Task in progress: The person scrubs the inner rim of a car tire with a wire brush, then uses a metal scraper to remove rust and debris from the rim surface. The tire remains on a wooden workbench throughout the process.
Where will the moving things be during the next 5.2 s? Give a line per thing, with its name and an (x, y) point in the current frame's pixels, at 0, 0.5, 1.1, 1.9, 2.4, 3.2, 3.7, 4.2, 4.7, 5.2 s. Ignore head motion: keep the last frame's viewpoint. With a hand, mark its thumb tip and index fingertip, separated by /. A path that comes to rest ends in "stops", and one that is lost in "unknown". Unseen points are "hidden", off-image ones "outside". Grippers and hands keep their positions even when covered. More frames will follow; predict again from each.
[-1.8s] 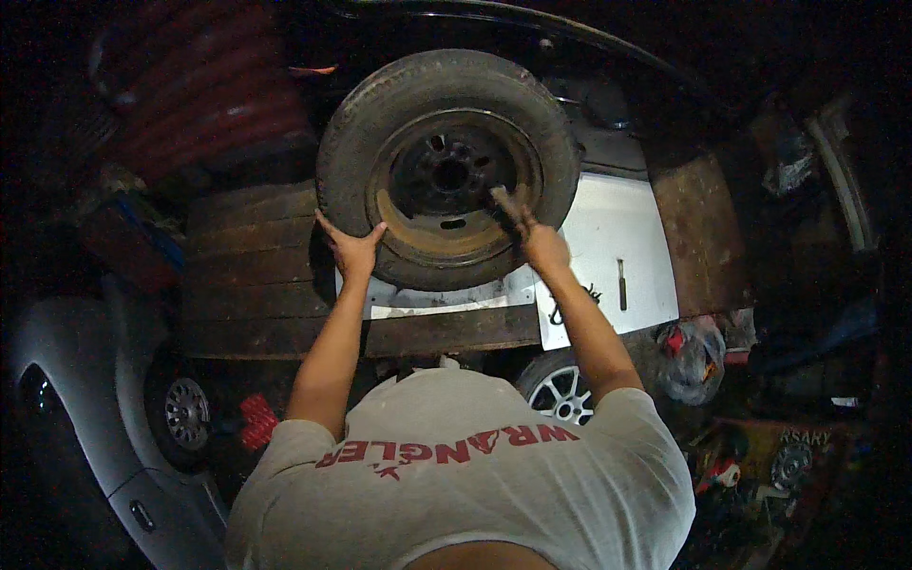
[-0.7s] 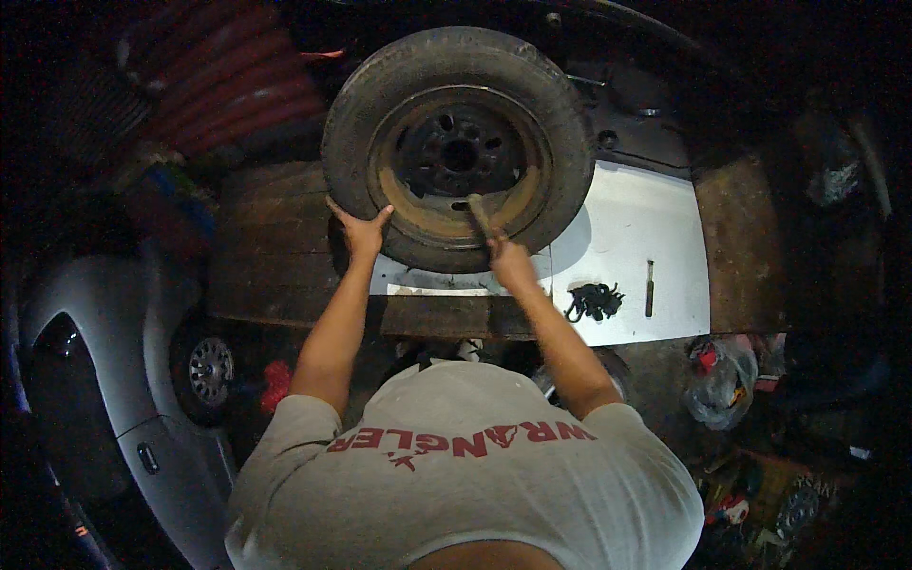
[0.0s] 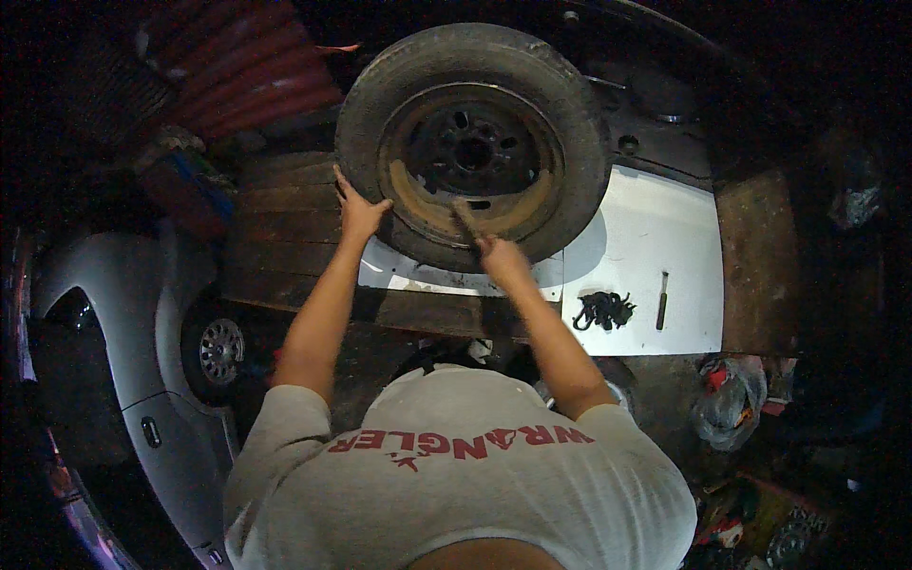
wooden-handled wire brush: (472, 225) (471, 223) (496, 220) (478, 216) (477, 225) (460, 206) stops
left hand: (390, 202)/(332, 165) (396, 204)/(335, 174) (398, 199)/(336, 169) (403, 188)/(340, 160) stops
right hand: (480, 243)/(483, 236) (480, 243)/(482, 225) (503, 236)/(504, 218) (484, 234)/(487, 216) (481, 251)/(486, 223) (463, 225)/(468, 199) (470, 232)/(473, 204) (467, 232)/(472, 216) (461, 229)/(469, 205) (466, 230)/(470, 202)

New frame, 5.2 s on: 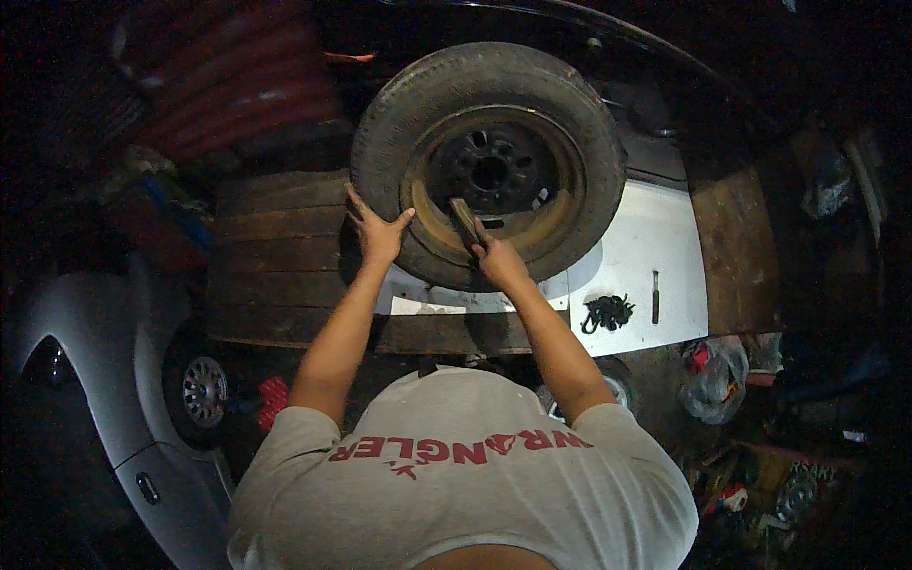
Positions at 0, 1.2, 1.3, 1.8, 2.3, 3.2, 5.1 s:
wooden-handled wire brush: (469, 225) (477, 235) (464, 222) (463, 221) (466, 222) (457, 225) (476, 242)
right hand: (478, 249)/(479, 220) (484, 264)/(486, 231) (470, 248)/(473, 214) (471, 242)/(471, 211) (471, 243)/(473, 215) (459, 247)/(463, 228) (478, 255)/(475, 240)

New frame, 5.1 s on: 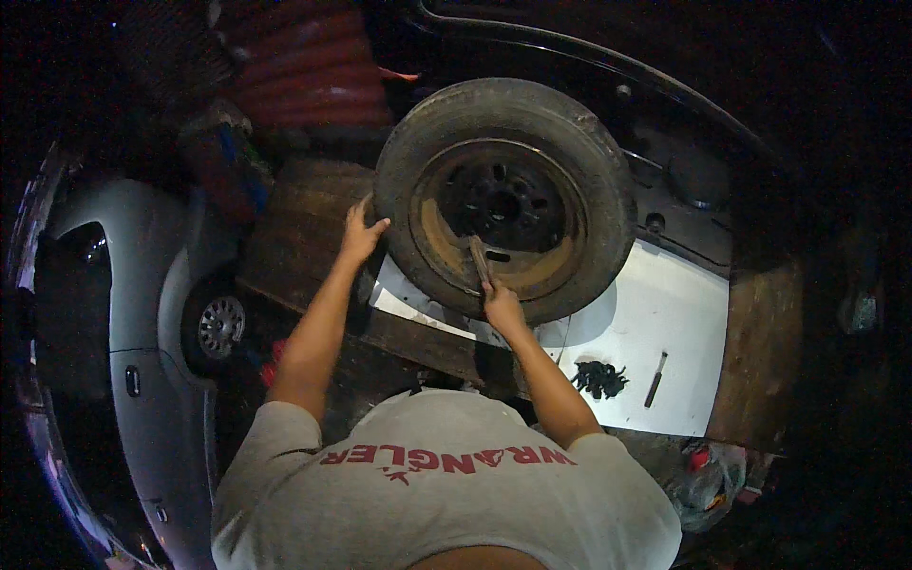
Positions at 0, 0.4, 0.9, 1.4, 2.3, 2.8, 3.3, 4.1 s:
wooden-handled wire brush: (482, 265) (442, 235) (446, 224) (456, 227) (464, 216) (471, 206) (471, 202) (463, 230)
left hand: (387, 221)/(368, 191) (383, 213)/(368, 188) (384, 207)/(373, 184) (390, 208)/(381, 184) (402, 207)/(384, 180) stops
right hand: (479, 277)/(482, 263) (450, 265)/(456, 237) (447, 251)/(456, 226) (450, 254)/(465, 236) (449, 242)/(464, 235) (453, 232)/(464, 230) (453, 222)/(463, 225) (454, 245)/(461, 253)

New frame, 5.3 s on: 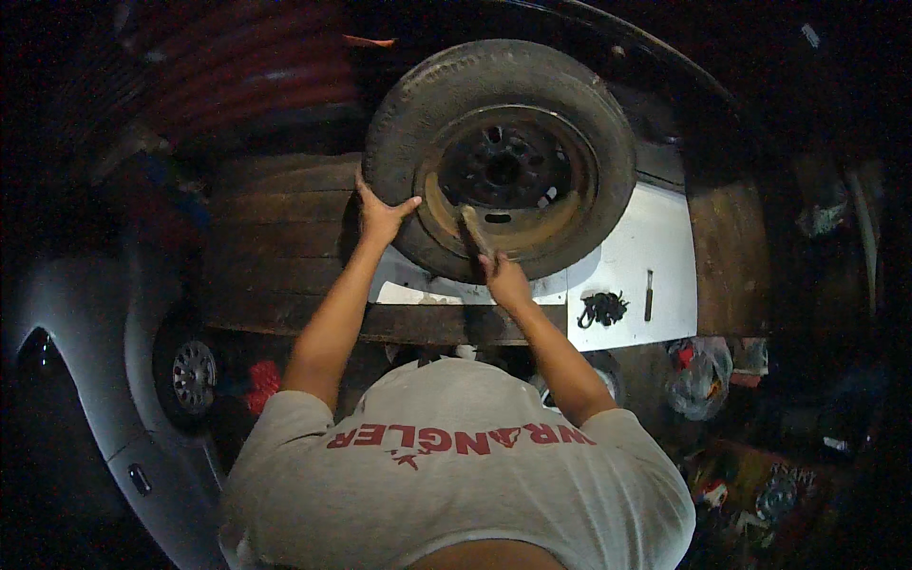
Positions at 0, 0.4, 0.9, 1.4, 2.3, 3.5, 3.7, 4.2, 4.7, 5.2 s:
wooden-handled wire brush: (479, 237) (539, 261) (582, 297) (620, 307) (627, 297) stops
metal scraper with dark handle: (648, 296) (648, 296) (648, 296) (648, 296) (648, 294) (581, 245) (545, 264) (539, 263) (522, 267) (501, 268)
left hand: (420, 200)/(360, 165) (448, 255)/(420, 213) (529, 305)/(537, 282) (571, 307)/(578, 288) (579, 291)/(582, 271) (439, 229)/(402, 201) (425, 205)/(357, 184) (429, 207)/(356, 183) stops
right hand: (486, 255)/(500, 258) (537, 282)/(550, 287) (578, 323)/(586, 315) (607, 330)/(614, 324) (633, 309)/(646, 304) (573, 261)/(579, 239) (541, 278)/(544, 257) (535, 280)/(542, 263) (516, 287)/(526, 262) (503, 284)/(507, 269)

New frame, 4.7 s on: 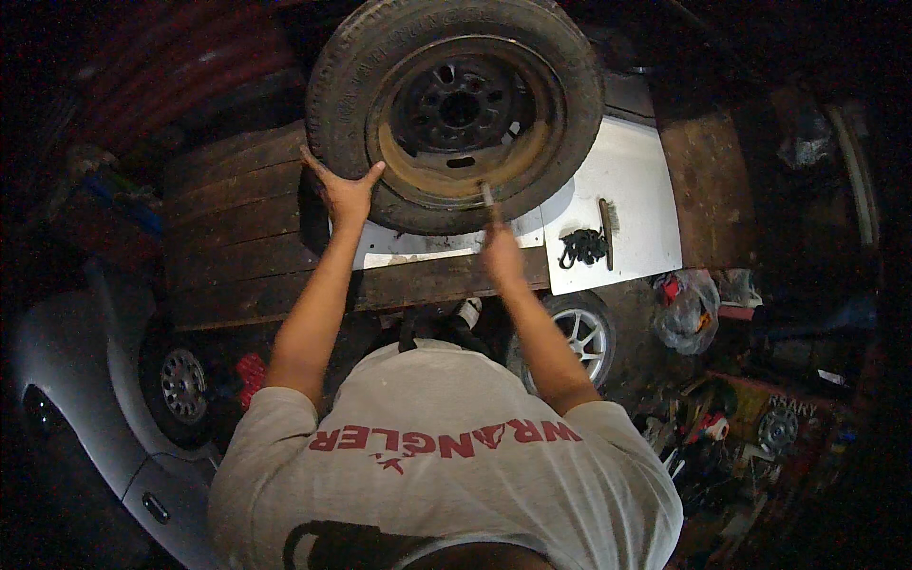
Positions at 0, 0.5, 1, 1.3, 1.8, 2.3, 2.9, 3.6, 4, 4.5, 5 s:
metal scraper with dark handle: (492, 209) (469, 214) (501, 205) (509, 199) (471, 214) (472, 212) (536, 171) (549, 156) (518, 191) (479, 206) (431, 201)
right hand: (488, 232)/(495, 205) (474, 231)/(476, 215) (488, 229)/(497, 212) (490, 222)/(497, 208) (470, 231)/(475, 214) (486, 232)/(492, 203) (534, 204)/(537, 170) (554, 183)/(553, 162) (520, 208)/(520, 193) (480, 219)/(484, 201) (434, 216)/(434, 200)

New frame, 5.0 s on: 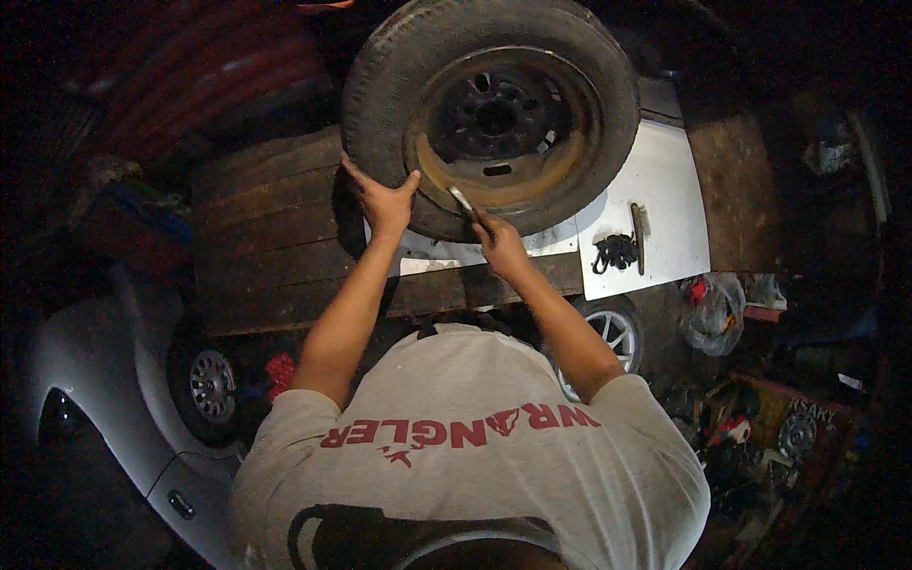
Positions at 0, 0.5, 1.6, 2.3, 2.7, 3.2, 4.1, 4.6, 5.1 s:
metal scraper with dark handle: (469, 211) (458, 174) (493, 209) (461, 188) (512, 191) (533, 211) (498, 218) (506, 226) (515, 221)
right hand: (471, 224)/(471, 207) (469, 212)/(461, 176) (509, 229)/(487, 203) (488, 209)/(475, 192) (518, 203)/(513, 192) (539, 222)/(537, 216) (509, 232)/(508, 225) (514, 232)/(511, 223) (516, 230)/(516, 222)

